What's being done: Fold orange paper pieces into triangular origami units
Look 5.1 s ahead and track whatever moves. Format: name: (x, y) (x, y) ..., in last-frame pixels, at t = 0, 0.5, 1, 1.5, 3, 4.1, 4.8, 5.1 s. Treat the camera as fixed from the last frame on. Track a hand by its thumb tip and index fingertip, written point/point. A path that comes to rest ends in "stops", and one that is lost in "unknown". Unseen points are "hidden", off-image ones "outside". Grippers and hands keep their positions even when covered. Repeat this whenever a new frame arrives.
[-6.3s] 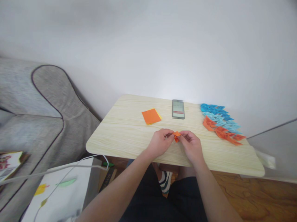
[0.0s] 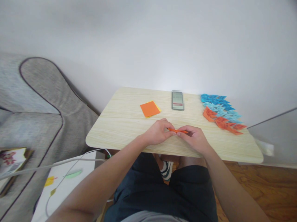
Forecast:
folded orange origami unit: (177, 131) (178, 130) (178, 130) (178, 128) (179, 131) hidden (210, 112) (210, 112)
left hand: (176, 133)/(176, 133) (177, 132)/(175, 133) (175, 131)/(174, 133) (175, 130)/(175, 129) (172, 131)/(176, 132) (151, 114)/(151, 111) (151, 115)/(150, 112) (151, 114)/(151, 115)
right hand: (178, 133)/(177, 131) (177, 132)/(177, 131) (178, 131)/(177, 132) (181, 131)/(180, 126) (186, 133)/(182, 131) unknown

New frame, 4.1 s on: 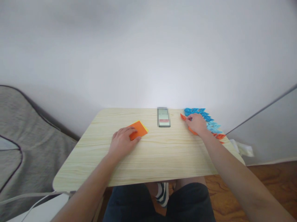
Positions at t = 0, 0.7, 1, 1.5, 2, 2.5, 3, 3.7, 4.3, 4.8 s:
orange paper sheet: (137, 130) (139, 131) (138, 130) (138, 127) (162, 160) stops
left hand: (138, 136)/(138, 132) (138, 137)/(138, 134) (138, 136)/(138, 136) (135, 135)/(138, 134) (165, 175)/(167, 173) (158, 175)/(160, 166) (156, 175)/(159, 167) (153, 171)/(158, 163) (156, 171)/(160, 163) (156, 170)/(160, 164)

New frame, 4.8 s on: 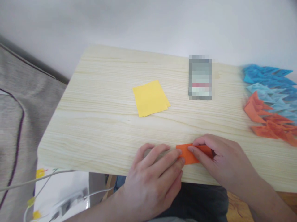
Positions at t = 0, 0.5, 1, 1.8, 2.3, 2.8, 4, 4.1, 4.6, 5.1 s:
orange paper sheet: (190, 154) (192, 152) (193, 154) (194, 155) (194, 155) (197, 155) (196, 150) (196, 150) (196, 144) (200, 137)
left hand: (180, 172)/(189, 165) (181, 172)/(189, 166) (182, 174)/(189, 166) (158, 114)/(155, 102) (155, 111)/(155, 112) (188, 158)/(185, 136) (188, 157)/(192, 148) (188, 156)/(191, 148) (190, 148)/(191, 133) (185, 137)/(186, 136)
right hand: (192, 147)/(195, 147) (197, 163)/(197, 161) (206, 160)/(205, 157) (201, 160)/(203, 149) (200, 159)/(203, 149) (200, 158)/(208, 141) (203, 150)/(211, 133) (202, 151)/(205, 134) (203, 144)/(202, 127) (211, 137)/(214, 121)

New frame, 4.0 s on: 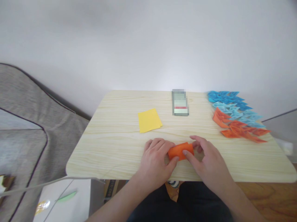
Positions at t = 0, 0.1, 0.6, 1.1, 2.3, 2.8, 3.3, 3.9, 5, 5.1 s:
orange paper sheet: (181, 151) (180, 151) (180, 147) (182, 141) (184, 153) (186, 160) (187, 170) (182, 168) (192, 165) (194, 161)
left hand: (176, 157)/(176, 149) (176, 156)/(176, 149) (176, 150)/(176, 139) (172, 143)/(173, 142) (182, 148)/(183, 147) (180, 158)/(181, 156) (180, 165)/(179, 167) (178, 160)/(174, 163) (189, 166)/(184, 151) (190, 168)/(183, 148)
right hand: (186, 150)/(190, 138) (184, 151)/(186, 139) (184, 146)/(182, 134) (188, 140)/(189, 129) (191, 149)/(189, 144) (192, 157)/(191, 154) (189, 173)/(187, 176) (183, 181)/(182, 193) (199, 165)/(198, 178) (200, 162)/(199, 175)

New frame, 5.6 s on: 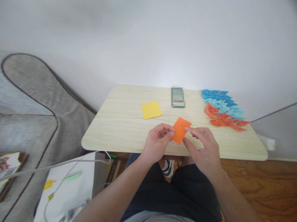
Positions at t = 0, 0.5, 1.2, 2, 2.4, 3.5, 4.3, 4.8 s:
orange paper sheet: (180, 130) (182, 135) (187, 145) (187, 144) (188, 144) (189, 166) (186, 158) (186, 158)
left hand: (177, 133)/(175, 132) (177, 147)/(179, 141) (187, 159)/(180, 151) (186, 154)/(180, 153) (185, 155)/(180, 152) (185, 159)/(185, 159) (182, 156)/(182, 153) (183, 159)/(183, 155)
right hand: (188, 139)/(185, 130) (187, 147)/(185, 142) (194, 149)/(196, 152) (195, 148)/(201, 145) (193, 146)/(191, 144) (191, 156)/(190, 160) (193, 160)/(191, 155) (193, 160)/(185, 154)

